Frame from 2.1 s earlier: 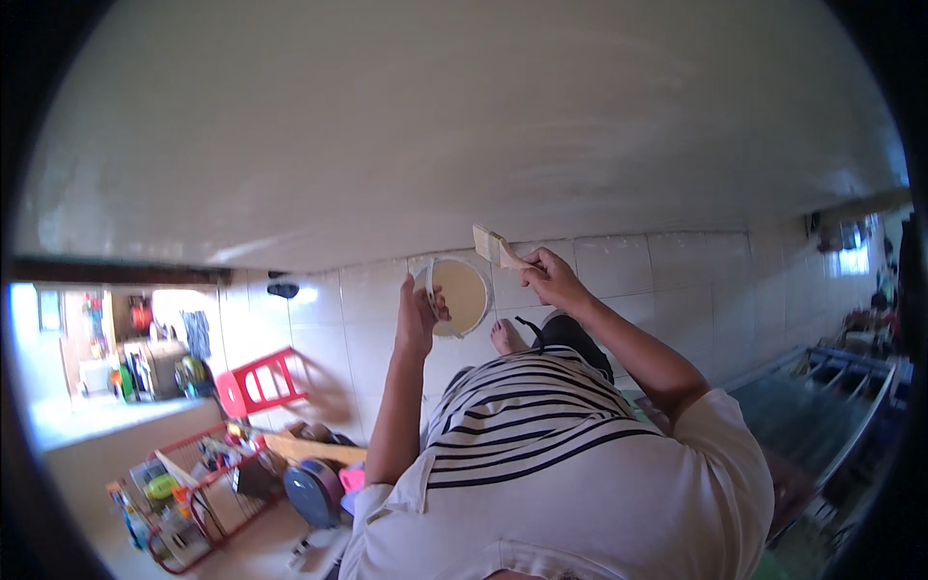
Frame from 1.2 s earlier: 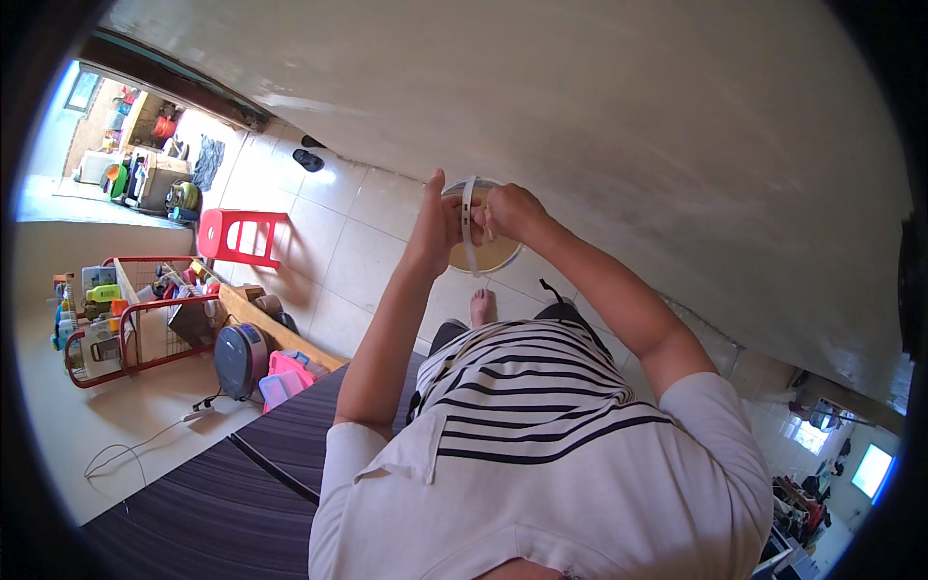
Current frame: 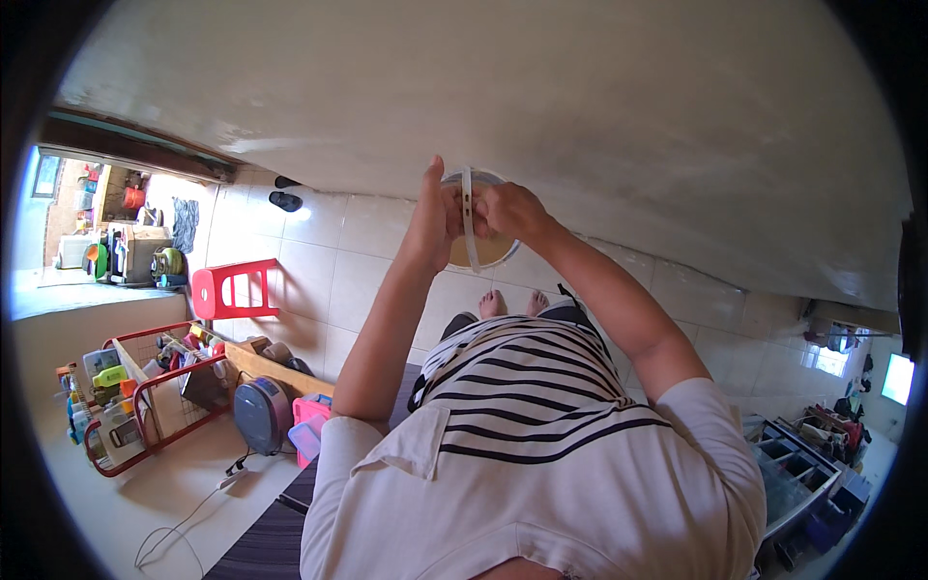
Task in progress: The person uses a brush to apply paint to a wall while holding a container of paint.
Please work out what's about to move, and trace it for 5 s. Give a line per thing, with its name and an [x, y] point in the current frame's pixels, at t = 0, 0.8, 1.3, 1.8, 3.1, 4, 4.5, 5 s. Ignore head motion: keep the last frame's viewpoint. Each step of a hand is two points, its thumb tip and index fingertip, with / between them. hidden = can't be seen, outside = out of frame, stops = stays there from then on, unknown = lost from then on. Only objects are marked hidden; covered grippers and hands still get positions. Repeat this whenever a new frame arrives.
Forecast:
small white paint bucket: [474, 223] [524, 220] [534, 232] [513, 233] [486, 236] stops
wooden-handled paintbrush: [511, 224] [540, 229] [557, 230] [627, 203] [664, 168] [639, 144] [740, 177] [688, 146]
left hand: [434, 162]/[481, 195] [461, 162]/[506, 196] [486, 161]/[517, 203] [467, 165]/[496, 205] [437, 174]/[464, 207] [437, 180]/[462, 212] stops
right hand: [480, 209]/[486, 212] [574, 242]/[563, 243] [583, 257]/[576, 254] [642, 240]/[641, 237] [675, 202]/[675, 201] [653, 181]/[648, 178] [723, 193]/[728, 189] [704, 182]/[696, 179]

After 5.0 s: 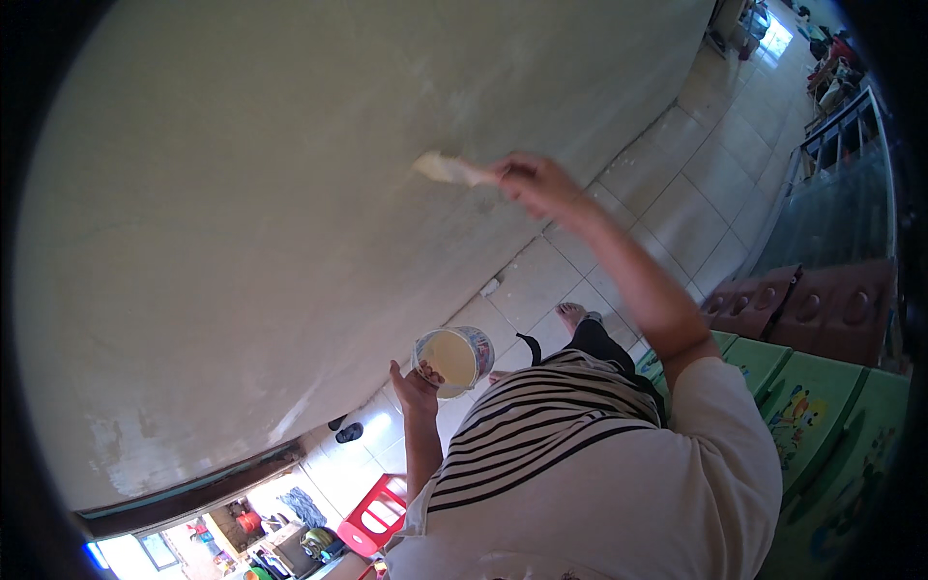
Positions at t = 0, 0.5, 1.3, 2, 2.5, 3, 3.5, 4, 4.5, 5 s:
wooden-handled paintbrush: [460, 173] [534, 91] [576, 53] [400, 183] [499, 67] [407, 223] [538, 97] [439, 254] [552, 236] [539, 261]
left hand: [391, 362]/[423, 364] [391, 359]/[424, 362] [394, 365]/[427, 366] [392, 367]/[424, 370] [395, 373]/[425, 376] [396, 375]/[426, 377] [397, 368]/[428, 371] [402, 366]/[431, 371] [409, 361]/[436, 365] [416, 359]/[436, 363]
right hand: [499, 176]/[496, 178] [540, 121]/[544, 108] [601, 71]/[598, 65] [446, 190]/[441, 187] [510, 116]/[523, 96] [442, 241]/[444, 237] [548, 125]/[557, 118] [464, 266]/[465, 263] [564, 246]/[567, 249] [550, 270]/[554, 273]

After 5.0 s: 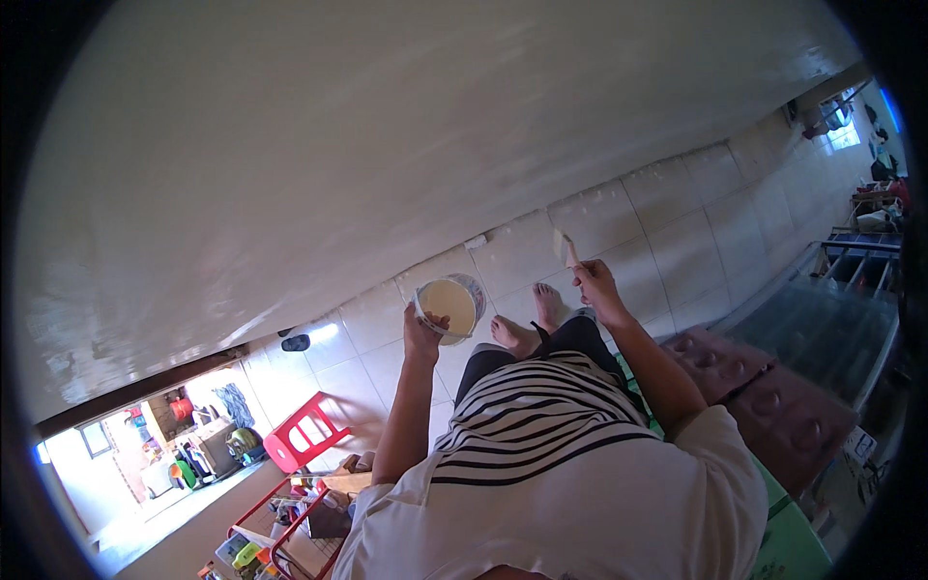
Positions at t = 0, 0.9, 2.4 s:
wooden-handled paintbrush: [568, 252] [534, 265] [519, 253]
left hand: [409, 304]/[429, 314] [410, 310]/[423, 318] [435, 289]/[445, 295]
right hand: [577, 266]/[578, 269] [544, 275]/[546, 277] [531, 257]/[532, 259]

